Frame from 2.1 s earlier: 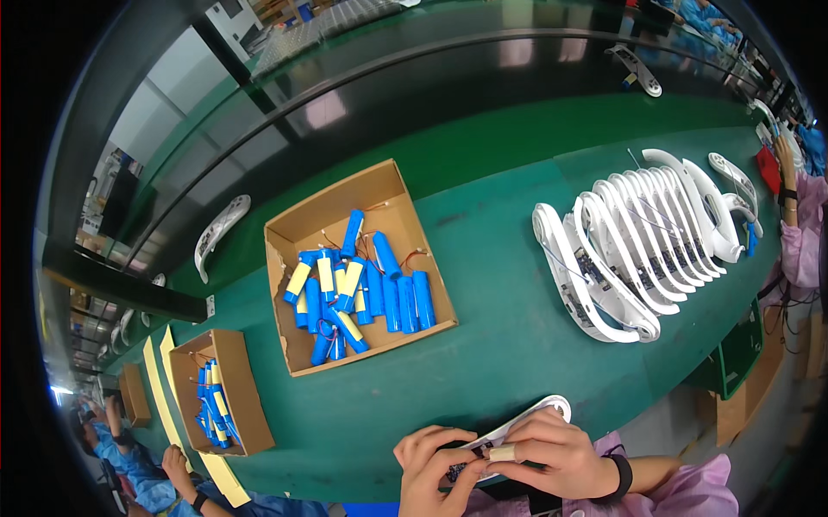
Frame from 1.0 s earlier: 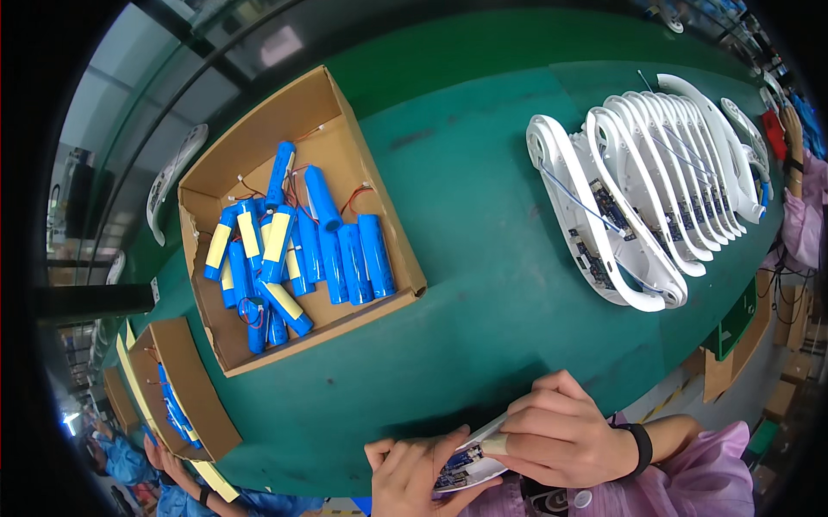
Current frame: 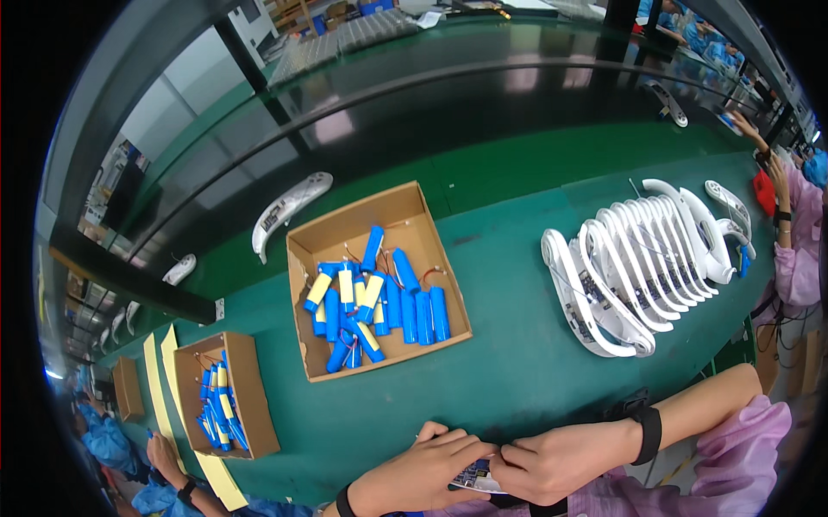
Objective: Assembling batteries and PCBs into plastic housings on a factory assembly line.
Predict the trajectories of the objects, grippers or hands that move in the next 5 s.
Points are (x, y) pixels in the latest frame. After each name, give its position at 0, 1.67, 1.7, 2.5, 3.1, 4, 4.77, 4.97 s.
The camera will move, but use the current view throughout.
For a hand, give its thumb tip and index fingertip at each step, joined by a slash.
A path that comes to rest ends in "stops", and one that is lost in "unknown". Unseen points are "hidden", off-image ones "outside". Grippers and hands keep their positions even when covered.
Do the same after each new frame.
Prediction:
white plastic housing with PCB: (486, 473) (494, 415) (494, 415) (494, 415) (494, 415) (491, 428) (497, 411) (498, 413)
blue battery with wire: hidden (605, 454) (596, 469) (544, 461) (524, 442) hidden (528, 441) (530, 442)
left hand: (488, 491)/(491, 456) (515, 461)/(514, 453) (526, 469)/(526, 463) (481, 475)/(484, 460) (483, 470)/(477, 439) (481, 467)/(463, 424) (487, 434)/(470, 413) (484, 422)/(477, 397)
right hand: (526, 475)/(517, 463) (586, 453)/(561, 432) (577, 474)/(549, 451) (506, 473)/(499, 460) (515, 453)/(499, 445) (498, 434)/(504, 428) (505, 458)/(497, 427) (512, 459)/(502, 412)

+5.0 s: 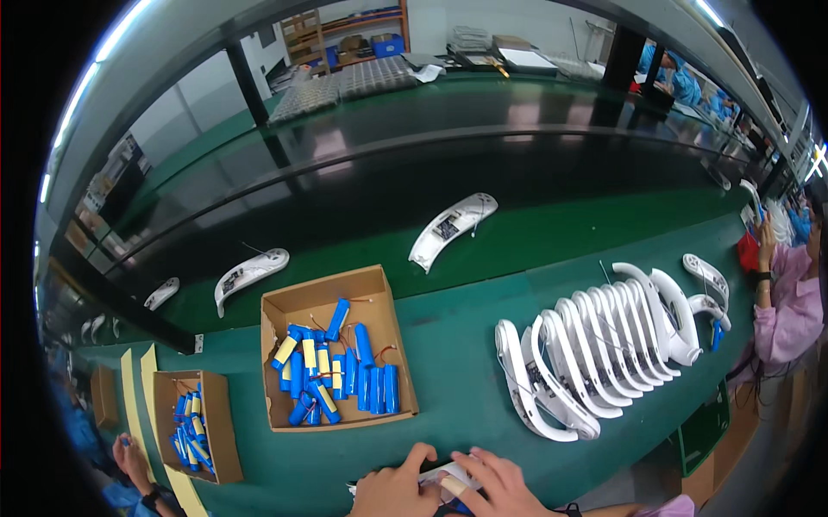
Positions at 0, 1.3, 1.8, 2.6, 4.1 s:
white plastic housing with PCB: (437, 478) (537, 208) (625, 201) stops
white plastic housing with PCB: (450, 229) (472, 406) (435, 500) (439, 512) (434, 512)
blue battery with wire: (461, 507) (553, 253) (629, 230) stops
left hand: (430, 482)/(425, 460) (414, 447)/(410, 398) outside/(397, 490) outside/(433, 503) (425, 511)/(426, 499)
right hand: (453, 516)/(442, 477) (539, 226)/(548, 207) outside/(448, 515) (461, 516)/(467, 513) (444, 515)/(444, 511)

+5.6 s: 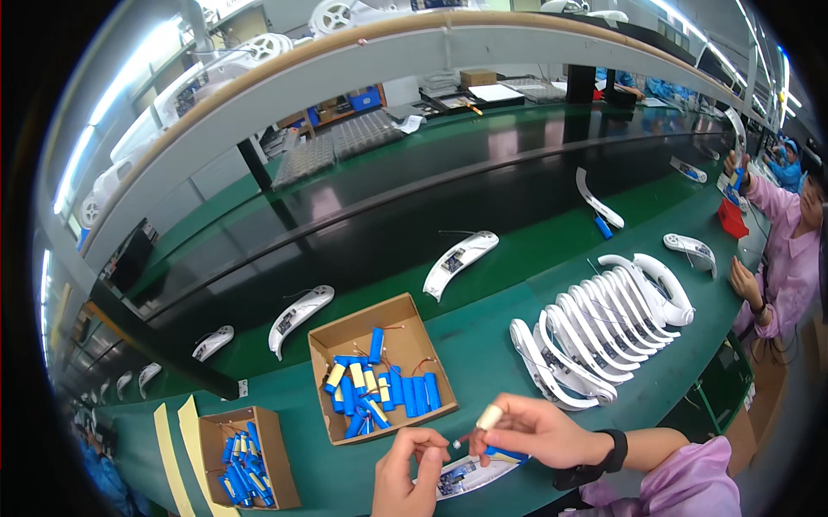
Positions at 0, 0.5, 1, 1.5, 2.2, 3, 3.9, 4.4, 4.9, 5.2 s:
white plastic housing with PCB: (476, 473) (476, 473) (475, 477) (473, 473) (541, 427) (576, 411) (526, 207) stops
white plastic housing with PCB: (458, 261) (458, 261) (458, 261) (458, 261) (458, 261) (458, 261) (576, 226) (537, 428) (485, 476) (490, 470)
blue battery with wire: (507, 452) hidden hidden hidden hidden hidden (535, 223) stops
left hand: (438, 444)/(438, 443) (487, 507)/(481, 498) (478, 502)/(454, 469) (479, 504)/(455, 470) (486, 461)/(470, 462) (497, 467)/(479, 444) (422, 484)/(419, 459) (498, 484)/(490, 430) (477, 512)/(464, 473) (474, 483)/(473, 476)
right hand: (490, 440)/(479, 435) (502, 502)/(498, 490) (490, 472)/(498, 467) (487, 471)/(496, 468) (494, 473)/(489, 465) (516, 471)/(499, 447) (581, 228)/(576, 221) (520, 457)/(509, 438) (488, 469)/(486, 454) (490, 483)/(486, 471)

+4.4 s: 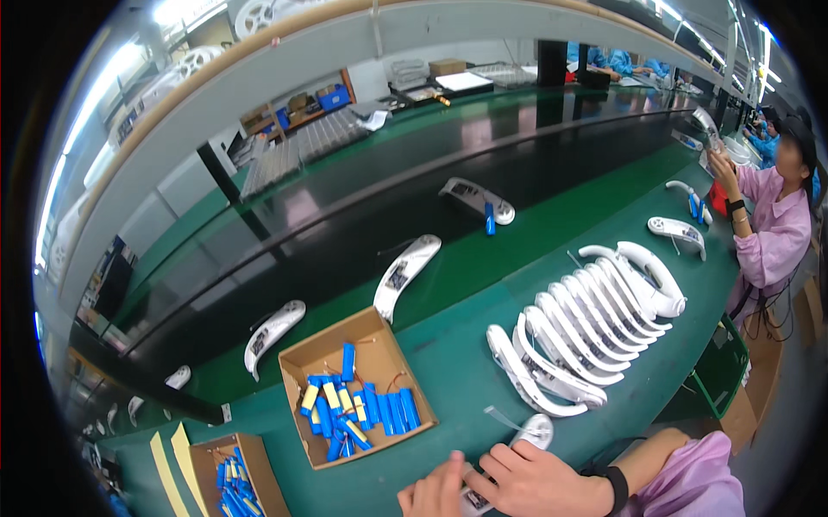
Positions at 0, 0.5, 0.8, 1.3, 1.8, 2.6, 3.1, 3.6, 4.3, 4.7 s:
white plastic housing with PCB: (505, 465) outside outside outside outside outside (477, 512) (467, 499) (455, 483) (445, 489)
white plastic housing with PCB: (404, 274) (404, 274) (404, 274) (404, 274) (404, 274) (404, 274) (404, 274) (507, 228) (477, 398) (494, 383)
left hand: (478, 508)/(460, 458) outside/(441, 499) (452, 509)/(450, 502) (456, 511)/(454, 494) (459, 514)/(462, 504) (461, 516)/(463, 507) (478, 509)/(466, 506) (478, 503)/(469, 497) (438, 483)/(444, 474) (433, 483)/(434, 465)
right hand: (497, 483)/(483, 465) (465, 495)/(462, 479) (468, 509)/(462, 498) (484, 510)/(485, 501) (492, 512)/(494, 503) (500, 516)/(489, 506) (493, 514)/(485, 500) (499, 227)/(525, 220) (515, 438)/(494, 412) (515, 424)/(500, 395)

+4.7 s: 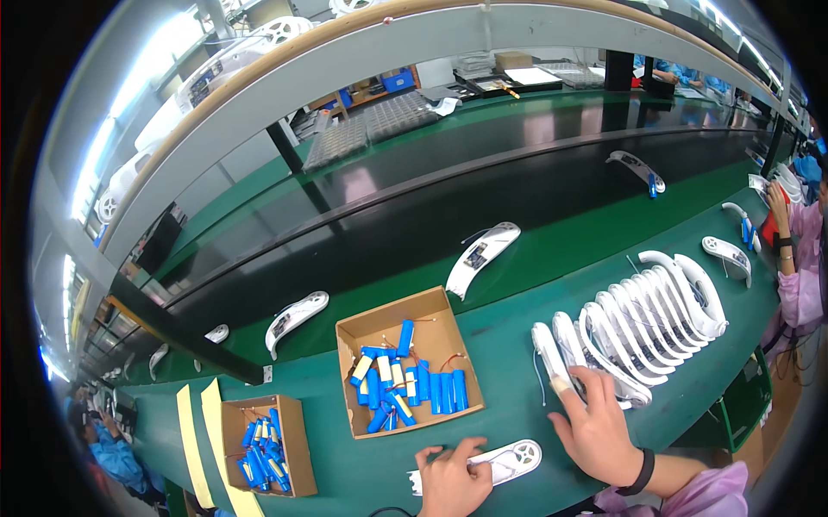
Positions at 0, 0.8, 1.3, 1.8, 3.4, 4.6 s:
blue battery with wire: (379, 417) (429, 422) (537, 499) (548, 506) hidden hidden
left hand: (476, 460)/(480, 443) (406, 471)/(397, 453) (496, 511)/(499, 494) (487, 516)/(482, 511) (471, 485)/(465, 473) (485, 483)/(468, 473)
right hand: (567, 411)/(561, 380) (414, 440)/(410, 428) (511, 509)/(497, 459) outside/(503, 501) (503, 481)/(495, 475) (498, 486)/(495, 477)

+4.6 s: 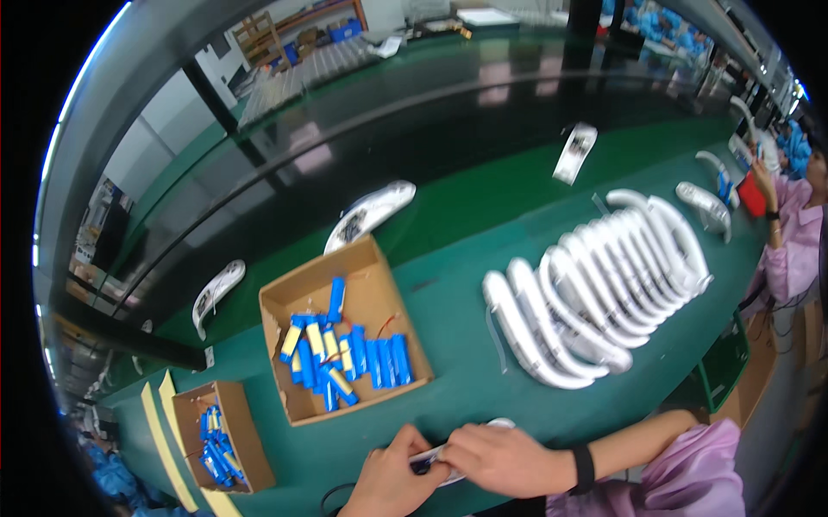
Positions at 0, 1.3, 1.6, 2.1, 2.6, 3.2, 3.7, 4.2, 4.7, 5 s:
white plastic housing with PCB: (446, 460) (297, 207) (358, 226) stops
white plastic housing with PCB: (574, 153) (464, 333) (504, 344) (516, 353) stops
white plastic housing with PCB: (369, 213) (369, 213) (433, 188) (462, 216) (442, 493) (449, 492) (452, 501) (448, 501) (442, 491) (458, 482)
blue battery with wire: hidden (339, 263) (366, 253) (418, 233) (486, 208) stops
left hand: (445, 465)/(425, 453) (317, 215)/(313, 203) (438, 214)/(409, 180) (453, 249)/(437, 197) outside/(416, 479) (437, 494)/(437, 479) (436, 498)/(443, 482) (456, 509)/(449, 480) (441, 493)/(431, 468) (456, 482)/(438, 469)
right hand: (460, 468)/(455, 457) (494, 380)/(482, 340) (536, 393)/(530, 363) (534, 402)/(541, 365) (453, 484)/(450, 473) (466, 500)/(460, 490) (464, 499)/(458, 486) (463, 502)/(464, 491) (456, 495)/(451, 478) (466, 490)/(448, 469)

